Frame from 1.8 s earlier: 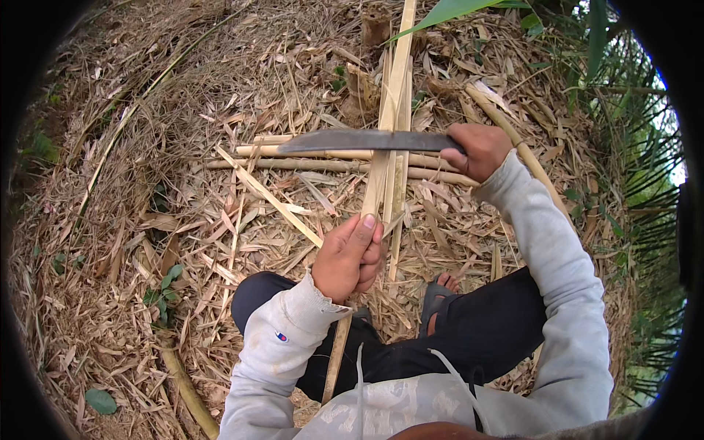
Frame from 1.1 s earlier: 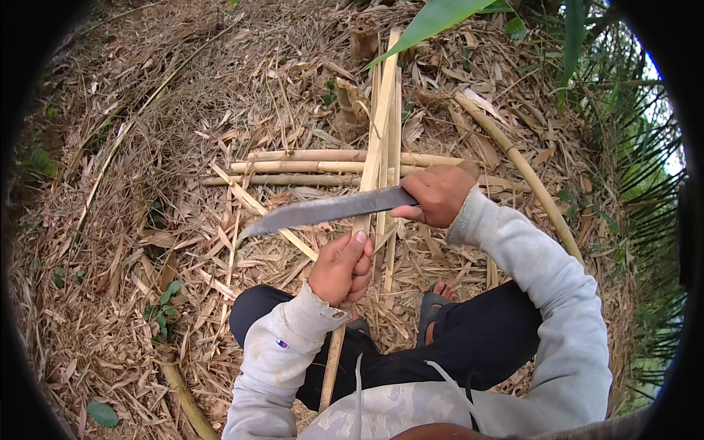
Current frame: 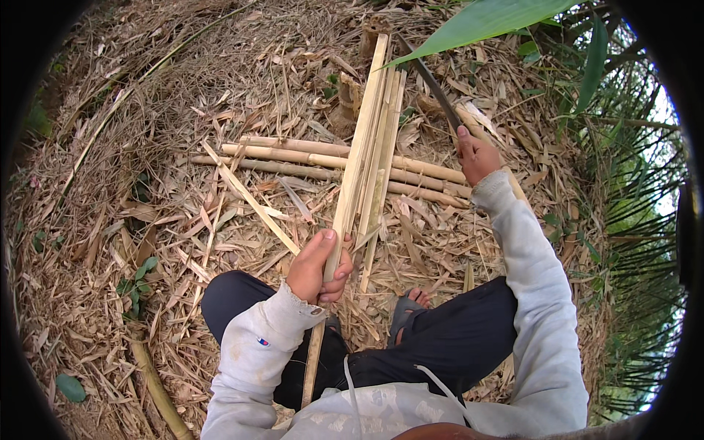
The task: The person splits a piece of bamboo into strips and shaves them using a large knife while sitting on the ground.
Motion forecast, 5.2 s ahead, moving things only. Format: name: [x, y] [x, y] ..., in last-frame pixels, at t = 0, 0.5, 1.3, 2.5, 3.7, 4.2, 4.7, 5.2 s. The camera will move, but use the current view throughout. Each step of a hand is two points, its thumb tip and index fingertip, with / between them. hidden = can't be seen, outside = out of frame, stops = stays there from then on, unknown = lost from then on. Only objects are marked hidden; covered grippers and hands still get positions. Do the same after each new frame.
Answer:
large machete knife: [445, 104] [331, 232] [332, 226] [407, 119] [475, 125] [353, 195] [323, 259] [371, 162]
long pale bamboo strip: [343, 214] [337, 222] [332, 211] [354, 251] [345, 236] [339, 227] [338, 232] [334, 240]
left hand: [330, 231]/[346, 246] [333, 230]/[344, 241] [325, 229]/[336, 243] [343, 264]/[353, 282] [338, 255]/[357, 263] [327, 235]/[347, 244] [322, 238]/[336, 259] [321, 251]/[336, 267]
right hand: [459, 130]/[460, 153] [361, 245]/[383, 220] [365, 228]/[386, 199] [427, 149]/[440, 162] [480, 138]/[484, 164] [386, 215]/[410, 196] [359, 271]/[377, 244] [392, 183]/[410, 181]

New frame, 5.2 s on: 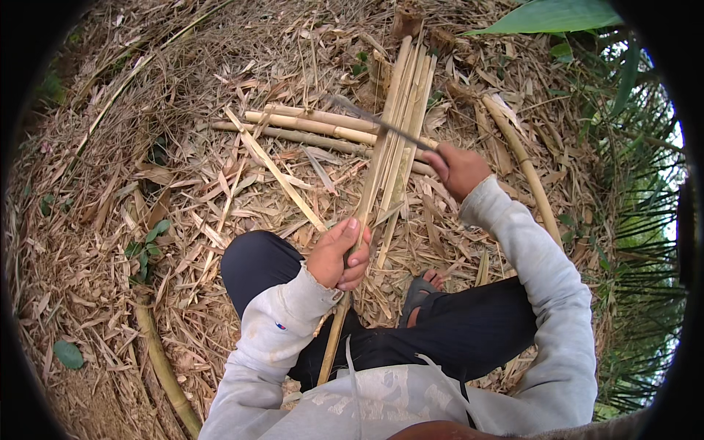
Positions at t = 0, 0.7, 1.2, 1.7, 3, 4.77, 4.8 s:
large machete knife: [405, 135] [422, 133] [391, 193] [485, 94] [493, 112] [442, 111] [434, 116]
long pale bamboo strip: [365, 207] [373, 210] [363, 212] [394, 225] [404, 203] [386, 213] [382, 210]
left hand: [352, 218]/[365, 235] [357, 236]/[367, 257] [349, 234]/[362, 254] [369, 259]/[375, 283] [386, 250]/[382, 277] [371, 242]/[372, 275] [371, 242]/[372, 275]
right hand: [425, 158]/[442, 158] [441, 160]/[457, 159] [425, 203]/[441, 185] [499, 123]/[502, 133] [502, 111]/[472, 126] [459, 141]/[475, 141] [455, 145]/[474, 146]

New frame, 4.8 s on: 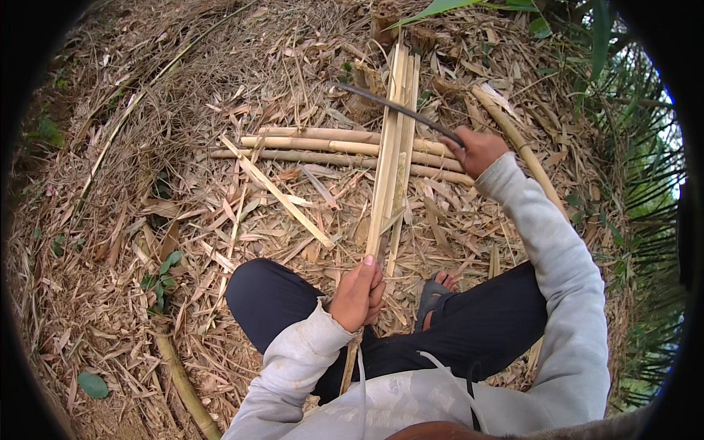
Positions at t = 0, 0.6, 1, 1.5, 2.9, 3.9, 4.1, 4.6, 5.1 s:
large machete knife: [418, 118] [477, 87] [469, 86] [439, 83] [398, 131] [337, 141] [338, 195] [376, 155] [351, 210]
long pale bamboo strip: [376, 220] [390, 219] [382, 210] [344, 181] [155, 150] [359, 169] [376, 172] [375, 194] [355, 185]
left hand: [369, 253]/[374, 285] [376, 251]/[386, 282] [370, 240]/[391, 265] [324, 159]/[366, 180] [175, 211]/[138, 186] [338, 198]/[356, 225] [368, 196]/[374, 219] [366, 210]/[367, 237] [348, 218]/[350, 247]
right hand: [444, 143]/[463, 142] [485, 101]/[497, 115] [467, 94]/[470, 124] [431, 92]/[427, 118] [386, 161]/[408, 167] [401, 167]/[397, 151] [408, 192]/[399, 180] [419, 172]/[432, 163] [401, 197]/[410, 185]

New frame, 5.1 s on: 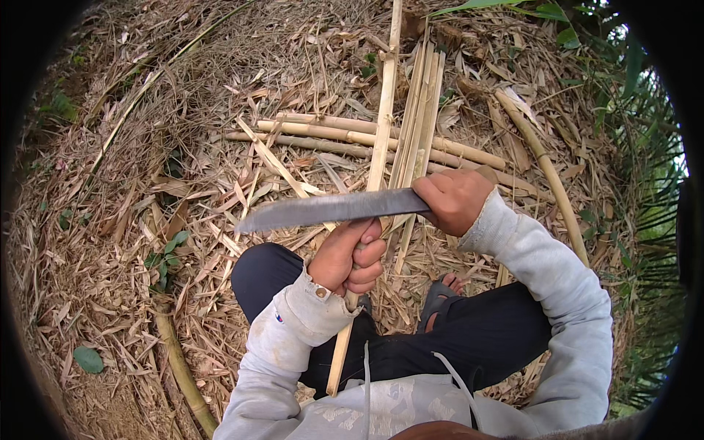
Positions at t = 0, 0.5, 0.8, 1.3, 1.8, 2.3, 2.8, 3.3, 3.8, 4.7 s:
large machete knife: [368, 203] [452, 98] [447, 112] [406, 159] [500, 109] [372, 219] [403, 144] [418, 128] [395, 205] [411, 161]
long pale bamboo strip: [376, 178] [408, 198] [406, 200] [398, 212] [386, 189] [385, 184] [391, 195] [395, 191] [389, 201] [387, 200]
left hand: [366, 211]/[365, 242] [388, 238]/[383, 268] [390, 228]/[385, 254] [392, 232]/[388, 255] [376, 228]/[381, 253] [380, 233]/[387, 249] [384, 246]/[387, 259] [382, 252]/[386, 273] [383, 261]/[387, 279] [376, 242]/[391, 253]
right hand: [421, 196]/[431, 184] [484, 126]/[495, 129] [481, 140]/[486, 140] [445, 175]/[454, 170] [503, 130]/[508, 149] [407, 228]/[429, 200] [430, 174]/[455, 168] [450, 148]/[469, 144] [429, 195]/[447, 181] [388, 186]/[406, 199]

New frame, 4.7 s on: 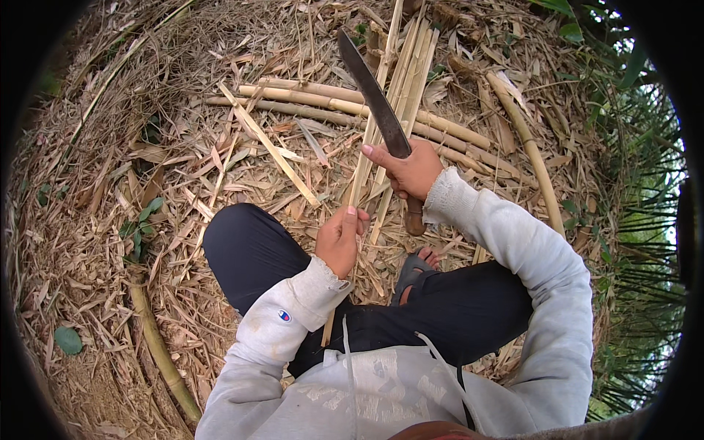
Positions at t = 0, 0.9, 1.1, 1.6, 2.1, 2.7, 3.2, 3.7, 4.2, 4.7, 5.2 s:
large machete knife: [391, 126] [462, 72] [453, 68] [359, 131] [358, 224] [355, 229] [351, 152] [361, 119] [365, 121] [418, 66] [436, 79]
long pale bamboo strip: [363, 165] [393, 173] [382, 158] [402, 104] [373, 150] [370, 166] [363, 173] [360, 177] [363, 168] [380, 165] [386, 158]
left hand: [349, 208]/[365, 220] [361, 211]/[379, 235] [365, 175]/[383, 195] [390, 138]/[401, 152] [362, 177]/[382, 202] [357, 195]/[380, 217] [359, 203]/[373, 223] [354, 211]/[366, 231] [354, 222]/[365, 242] [362, 232]/[369, 250] [366, 230]/[370, 247]
right hand: [365, 150]/[382, 165] [436, 75]/[434, 82] [461, 76]/[435, 101] [404, 161]/[408, 136] [395, 225]/[399, 183] [391, 232]/[397, 196] [386, 171]/[399, 160] [387, 141]/[400, 138] [392, 141]/[403, 140] [428, 90]/[428, 109] [413, 96]/[408, 114]

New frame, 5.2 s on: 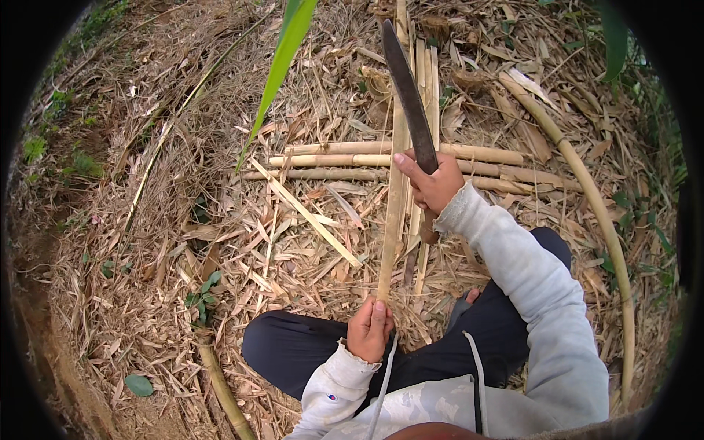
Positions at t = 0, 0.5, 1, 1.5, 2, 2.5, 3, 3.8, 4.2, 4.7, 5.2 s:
large machete knife: [418, 126] [405, 144] [353, 249] [379, 129] [375, 150] [374, 151] [379, 175] [387, 138] [390, 141] [355, 280] [352, 254]
long pale bamboo strip: [393, 225] [385, 205] [368, 205] [371, 221] [374, 226] [365, 229] [356, 238] [372, 218] [370, 212] [354, 228] [355, 224]
left hand: [380, 302]/[389, 315] [379, 229]/[397, 237] [366, 250]/[382, 271] [364, 282]/[375, 301] [363, 299]/[374, 316] [361, 291]/[372, 307] [352, 299]/[359, 315] [369, 287]/[387, 297] [362, 283]/[380, 304] [356, 287]/[369, 298] [355, 285]/[368, 309]
right hand: [397, 158]/[402, 175] [382, 183]/[374, 195] [384, 250]/[406, 211] [404, 156]/[422, 157] [409, 164]/[435, 153] [395, 169]/[419, 167] [396, 186]/[417, 164] [370, 174]/[380, 177] [375, 162]/[375, 178] [384, 291]/[398, 255] [376, 265]/[394, 232]

